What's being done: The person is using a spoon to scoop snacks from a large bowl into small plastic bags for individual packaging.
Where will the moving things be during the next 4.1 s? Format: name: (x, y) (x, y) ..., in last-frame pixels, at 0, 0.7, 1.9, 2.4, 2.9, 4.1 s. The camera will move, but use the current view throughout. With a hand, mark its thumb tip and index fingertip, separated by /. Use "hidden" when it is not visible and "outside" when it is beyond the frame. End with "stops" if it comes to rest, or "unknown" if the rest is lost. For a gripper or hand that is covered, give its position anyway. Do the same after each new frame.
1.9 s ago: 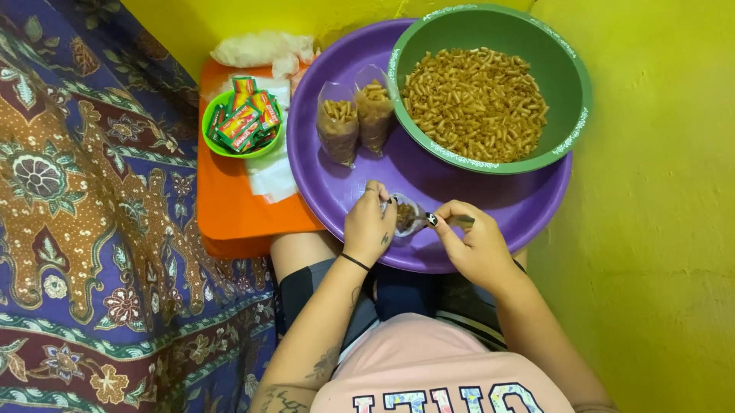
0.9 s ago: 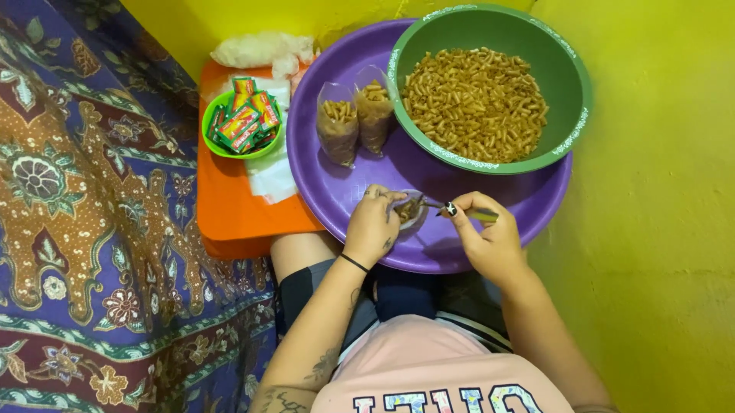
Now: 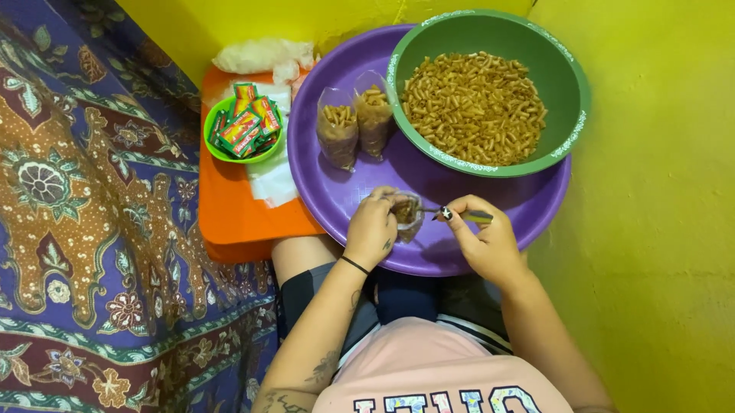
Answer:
metal spoon: (443, 212) (454, 209) (458, 208) (524, 148) (485, 122) (483, 158)
small partly filled plastic bag: (407, 218) (417, 217) (417, 214) (407, 202) stops
left hand: (387, 213)/(404, 205) (394, 214)/(401, 212) (393, 211)/(410, 206) (392, 209)/(404, 188) stops
right hand: (446, 215)/(445, 221) (458, 210)/(456, 217) (464, 210)/(459, 217) (559, 140)/(545, 150) (497, 120)/(492, 118) (513, 136)/(506, 143)

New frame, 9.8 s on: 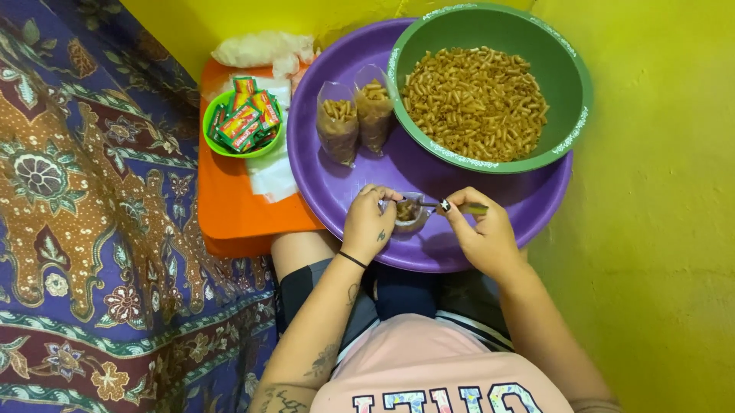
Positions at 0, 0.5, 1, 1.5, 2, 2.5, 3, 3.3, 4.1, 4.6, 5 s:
metal spoon: (442, 205) (442, 207) (446, 208) (441, 213) (440, 213) (440, 208) (487, 175) (498, 119) (486, 148) (498, 146) (505, 145)
left hand: (391, 206)/(399, 204) (390, 204)/(399, 200) (394, 211)/(389, 208) (389, 213)/(404, 206) (397, 209)/(393, 204) (388, 207)/(399, 211) (391, 208)/(406, 195) stops
right hand: (447, 208)/(442, 212) (447, 210)/(446, 218) (449, 211)/(448, 217) (444, 213)/(441, 219) (446, 216)/(444, 222) (446, 209)/(444, 217) (489, 173)/(483, 182) (519, 117)/(506, 119) (492, 148)/(487, 145) (526, 136)/(509, 143) (533, 132)/(517, 139)

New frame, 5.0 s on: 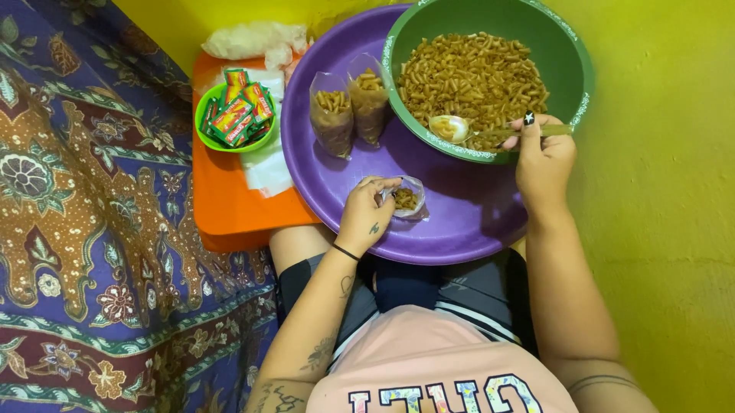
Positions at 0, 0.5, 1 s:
metal spoon: (502, 132) (460, 168) (442, 191)
left hand: (388, 199)/(400, 183) (388, 198)/(399, 182) (400, 234)/(387, 169)
right hand: (531, 117)/(513, 125) (476, 160)/(467, 166) (452, 201)/(447, 194)

